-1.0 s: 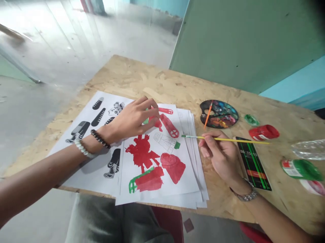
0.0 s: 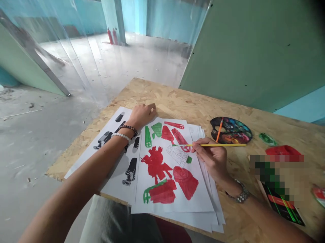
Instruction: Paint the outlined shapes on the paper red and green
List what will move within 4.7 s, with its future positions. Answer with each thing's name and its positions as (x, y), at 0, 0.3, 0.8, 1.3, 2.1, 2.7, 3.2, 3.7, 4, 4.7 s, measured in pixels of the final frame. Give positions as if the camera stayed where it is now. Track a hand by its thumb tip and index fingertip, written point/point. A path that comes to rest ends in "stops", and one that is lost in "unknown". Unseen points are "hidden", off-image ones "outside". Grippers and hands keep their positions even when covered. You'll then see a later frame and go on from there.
yellow paintbrush: (209, 145) (207, 146) (208, 144) (203, 146) (203, 145) (208, 144) (207, 143) (206, 149) (208, 153) (209, 152)
left hand: (154, 110)/(154, 113) (156, 111)/(156, 113) (156, 112)/(157, 113) (157, 111)/(156, 112) (156, 111)/(157, 111) (156, 111)/(157, 113) (156, 113)/(157, 113) (157, 113)/(157, 114) stops
right hand: (193, 144)/(193, 146) (194, 143)/(190, 146) (194, 142)/(194, 147) (190, 145)/(191, 149) (191, 144)/(193, 149) (194, 143)/(197, 149) (193, 143)/(193, 149) (189, 149)/(189, 153) (188, 152)/(188, 157) (189, 152)/(189, 156)

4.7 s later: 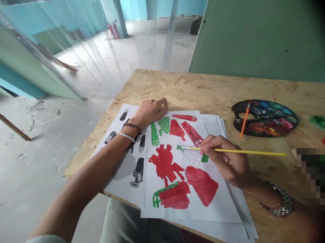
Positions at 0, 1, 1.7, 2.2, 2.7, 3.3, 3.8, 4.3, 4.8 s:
yellow paintbrush: (232, 151) (233, 147) (232, 139) (229, 144) (230, 143) (228, 141) (227, 139) (228, 138) (229, 138)
right hand: (203, 151)/(204, 155) (206, 146)/(205, 151) (209, 136)/(209, 142) (202, 142)/(203, 147) (204, 140)/(204, 145) (203, 138)/(206, 146) (202, 136)/(206, 145) (204, 135)/(209, 145) (206, 135)/(210, 145)

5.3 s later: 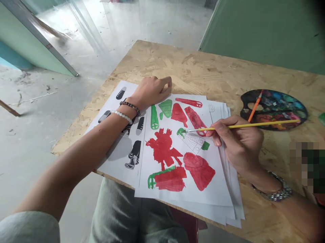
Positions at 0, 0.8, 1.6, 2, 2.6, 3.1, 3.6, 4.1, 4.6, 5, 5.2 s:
yellow paintbrush: (240, 126) (235, 128) (238, 127) (237, 127) (238, 127) (239, 128) (240, 130) (241, 128) (231, 125) (241, 124) (238, 128)
right hand: (214, 123)/(214, 131) (206, 127)/(207, 134) (211, 126)/(212, 134) (210, 126)/(211, 133) (211, 126)/(211, 133) (212, 127)/(210, 134) (216, 128)/(213, 135) (223, 124)/(216, 131) (219, 124)/(208, 125) (230, 121)/(214, 127) (223, 127)/(210, 132)

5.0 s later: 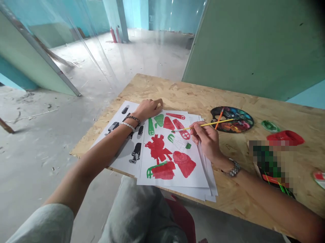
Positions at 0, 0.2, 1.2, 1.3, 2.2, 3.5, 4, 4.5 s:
yellow paintbrush: (203, 126) (201, 128) (198, 130) (198, 130) (202, 129) stops
right hand: (195, 124)/(190, 129) (192, 128)/(188, 133) (189, 130)/(185, 134) (188, 130)/(185, 135) (192, 129)/(188, 135) stops

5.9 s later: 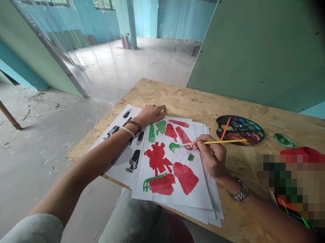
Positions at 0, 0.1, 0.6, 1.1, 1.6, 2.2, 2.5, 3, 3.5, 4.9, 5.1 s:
yellow paintbrush: (212, 142) (213, 143) (215, 143) (222, 145) (227, 146) (210, 147) (209, 151) (214, 152) (216, 151) (211, 148) (218, 148)
right hand: (198, 141)/(193, 147) (198, 141)/(193, 147) (200, 141)/(195, 149) (206, 143)/(202, 152) (209, 141)/(203, 148) (194, 146)/(189, 150) (192, 149)/(189, 155) (194, 151)/(191, 154) (198, 149)/(195, 155) (195, 147)/(191, 152) (199, 147)/(196, 154)

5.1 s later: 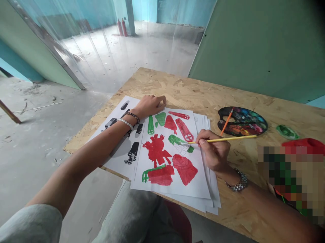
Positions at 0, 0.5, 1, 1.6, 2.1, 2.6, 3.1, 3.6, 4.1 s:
yellow paintbrush: (219, 140) (216, 142) (210, 144) (213, 142) (214, 138) (215, 140) (212, 143) (216, 145) (215, 141)
right hand: (199, 139)/(196, 146) (195, 141)/(192, 148) (193, 143)/(188, 148) (196, 141)/(192, 147) (198, 137)/(194, 143) (198, 139)/(193, 144) (194, 142)/(191, 148) (196, 144)/(196, 152) (199, 141)/(195, 147)

